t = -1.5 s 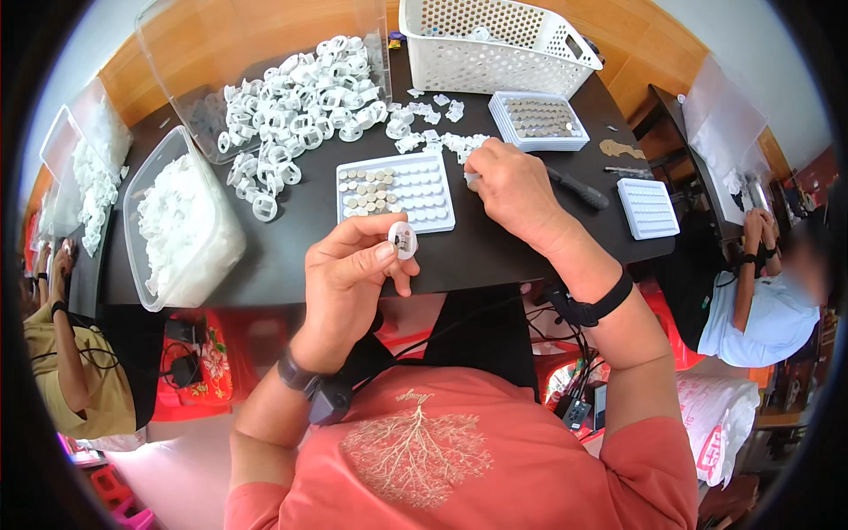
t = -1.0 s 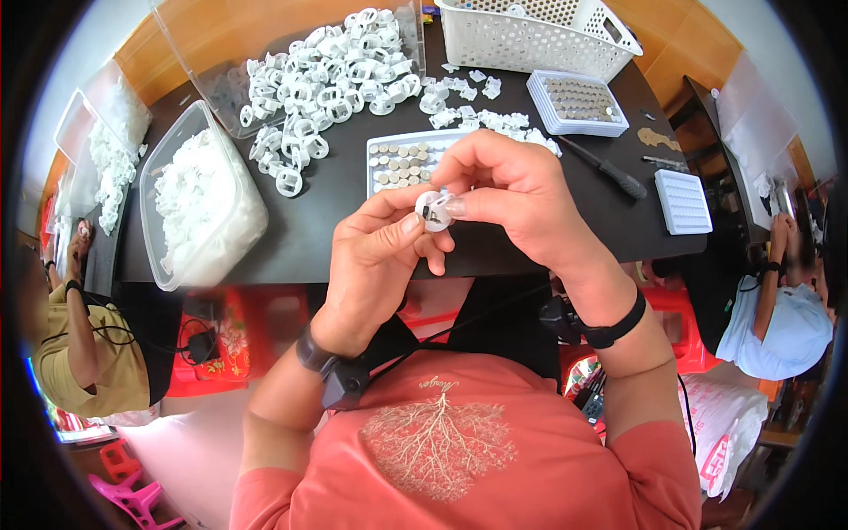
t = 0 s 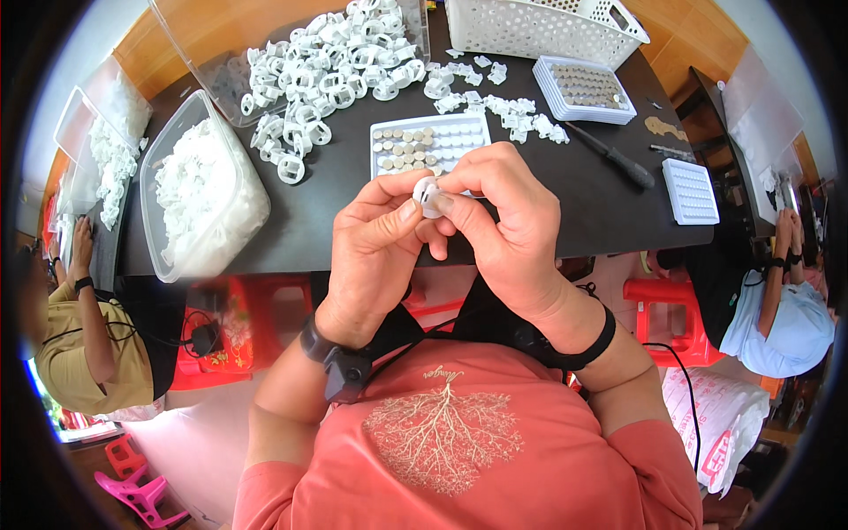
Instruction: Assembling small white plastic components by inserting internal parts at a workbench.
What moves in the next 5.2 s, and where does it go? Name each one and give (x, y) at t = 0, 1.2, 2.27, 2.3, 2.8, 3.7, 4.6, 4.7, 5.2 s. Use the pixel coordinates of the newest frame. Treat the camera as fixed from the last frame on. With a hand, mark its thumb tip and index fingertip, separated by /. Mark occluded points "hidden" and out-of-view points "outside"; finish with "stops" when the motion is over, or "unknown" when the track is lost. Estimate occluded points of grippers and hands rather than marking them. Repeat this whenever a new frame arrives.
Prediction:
white round plastic housing: hidden hidden hidden hidden (349, 132) (420, 177) (395, 194) (394, 200) (397, 203)
left hand: (407, 201)/(428, 178) (410, 199)/(432, 176) (382, 208)/(395, 183) (382, 208)/(394, 184) (340, 192)/(370, 174) (388, 169)/(407, 145) (369, 198)/(386, 185) (369, 208)/(385, 191) (367, 212)/(391, 194)
right hand: (456, 193)/(455, 189) (438, 201)/(452, 203) (395, 58)/(398, 50) (363, 93)/(365, 85) (362, 109)/(368, 107) (428, 195)/(441, 171) (453, 166)/(449, 162) (452, 171)/(449, 170) (452, 174)/(448, 166)

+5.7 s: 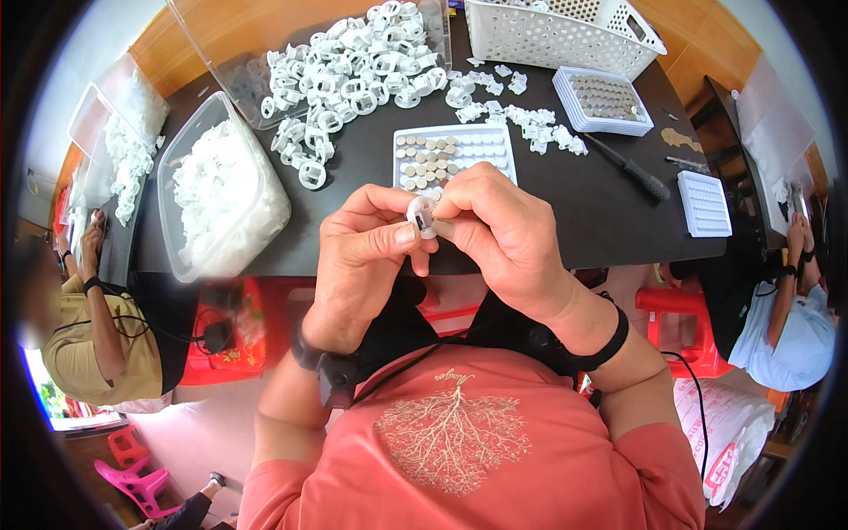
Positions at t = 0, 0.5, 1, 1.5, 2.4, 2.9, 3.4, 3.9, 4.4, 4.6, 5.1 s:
white round plastic housing: (421, 217) (417, 223) (423, 216) (435, 227) (431, 234) (410, 215) (417, 212) (410, 209) (411, 212) (412, 212) (436, 203)
silver button cell battery: hidden hidden hidden hidden hidden hidden (433, 197) (416, 212) (413, 213) (414, 215) (440, 205)
left hand: (411, 229)/(411, 206) (411, 238)/(408, 215) (412, 227)/(415, 207) (425, 235)/(425, 215) (420, 245)/(426, 221) (392, 219)/(402, 201) (399, 216)/(409, 201) unknown
right hand: (442, 223)/(453, 217) (438, 218)/(440, 217) (449, 225)/(446, 217) (459, 227)/(460, 221) (445, 225)/(449, 216) (464, 180)/(458, 178) (453, 198)/(454, 196) (433, 213)/(438, 214) (425, 212)/(433, 213) (424, 215)/(431, 203) (444, 203)/(442, 183)

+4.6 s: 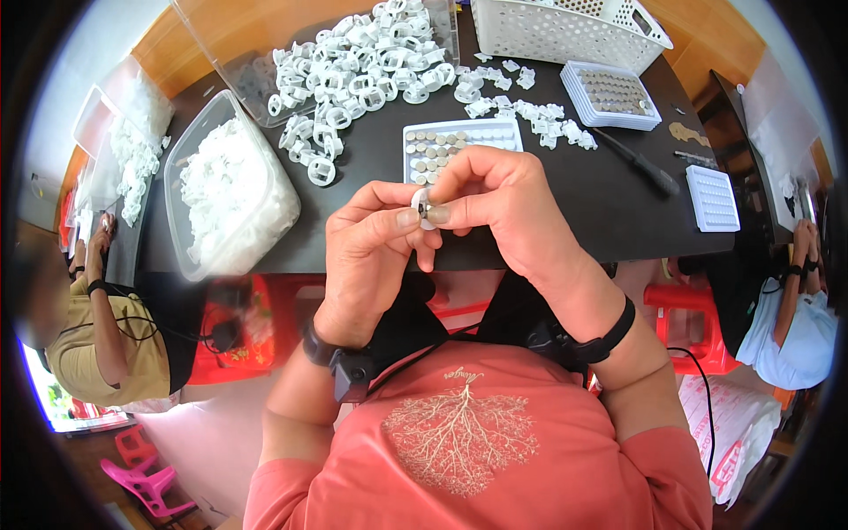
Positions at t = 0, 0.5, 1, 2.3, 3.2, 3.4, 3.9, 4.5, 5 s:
white round plastic housing: (424, 208) (449, 199) (478, 202) (478, 205) (476, 209) (476, 208) (486, 211) (483, 204) (479, 204)
silver button cell battery: (427, 211) (453, 200) hidden hidden hidden hidden hidden hidden hidden
small white plastic cover: hidden hidden hidden hidden (551, 228) (557, 257) (541, 220) (491, 203) (484, 206)
left hand: (404, 208)/(420, 199) (431, 201)/(443, 186) (476, 220)/(478, 183) (473, 220)/(474, 187) (458, 216)/(470, 186) (458, 211)/(470, 184) (468, 217)/(481, 192) (461, 209)/(483, 182) (460, 211)/(480, 181)
right hand: (437, 211)/(443, 198) (457, 198)/(454, 178) (489, 200)/(498, 194) (505, 191)/(506, 187) (557, 274)/(571, 237) (563, 271)/(573, 254) (550, 220)/(551, 212) (513, 199)/(516, 197) (502, 222)/(513, 203)

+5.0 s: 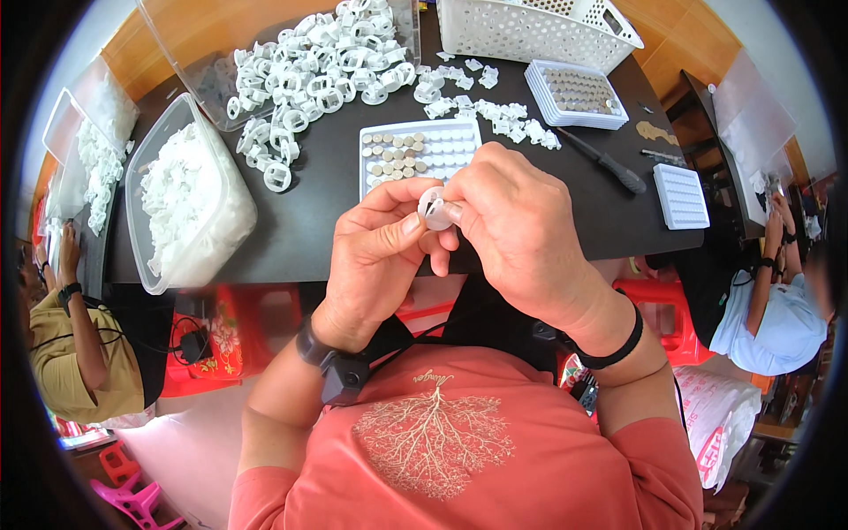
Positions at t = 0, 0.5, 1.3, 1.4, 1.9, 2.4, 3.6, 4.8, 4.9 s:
white round plastic housing: (277, 176) (277, 176) (277, 176) (277, 176) (277, 176) (283, 181) (386, 201) (381, 218) (388, 223)
silver button cell battery: hidden hidden hidden hidden hidden hidden (429, 158) (386, 225) (393, 226)
left hand: (415, 216)/(436, 184) (418, 219)/(434, 189) (422, 212)/(439, 180) (429, 208)/(442, 175) (407, 217)/(423, 199) (368, 264)/(382, 257) (357, 205)/(384, 179) (373, 230)/(381, 197) (375, 232)/(387, 200)
right hand: (459, 226)/(470, 207) (456, 206)/(467, 204) (451, 200)/(465, 203) (457, 196)/(472, 201) outside (288, 172)/(291, 159) (447, 154)/(442, 153) (397, 218)/(406, 206) (398, 221)/(404, 198)

